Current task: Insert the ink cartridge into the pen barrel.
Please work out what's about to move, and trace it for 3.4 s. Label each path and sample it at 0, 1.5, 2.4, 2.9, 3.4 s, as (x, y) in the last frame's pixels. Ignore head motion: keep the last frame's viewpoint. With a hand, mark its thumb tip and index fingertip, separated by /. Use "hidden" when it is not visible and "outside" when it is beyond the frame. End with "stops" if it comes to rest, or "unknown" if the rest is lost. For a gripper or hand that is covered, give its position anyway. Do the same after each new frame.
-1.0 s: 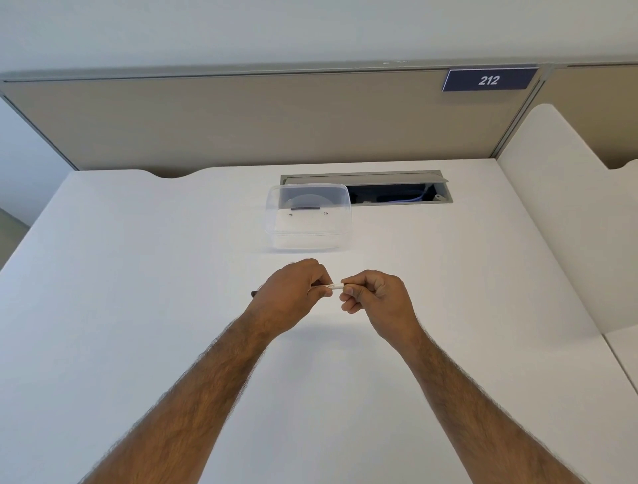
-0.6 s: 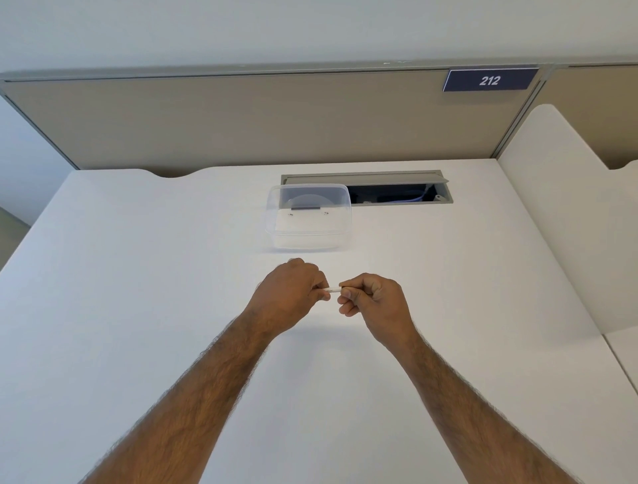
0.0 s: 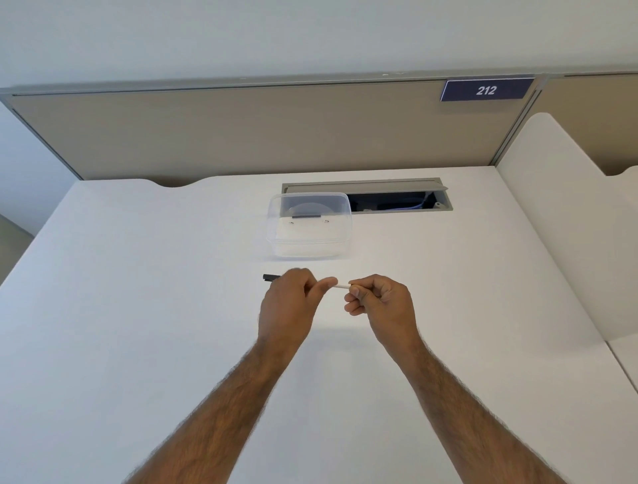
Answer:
white pen with black cap: (321, 283) (334, 301) (342, 309) (341, 312) (340, 313)
left hand: (329, 275)/(314, 296) (330, 293)/(337, 308) (332, 308)/(335, 310) stops
right hand: (358, 289)/(351, 287) (336, 296)/(337, 292) (346, 310)/(343, 303) (348, 312)/(343, 306) (348, 312)/(341, 313)

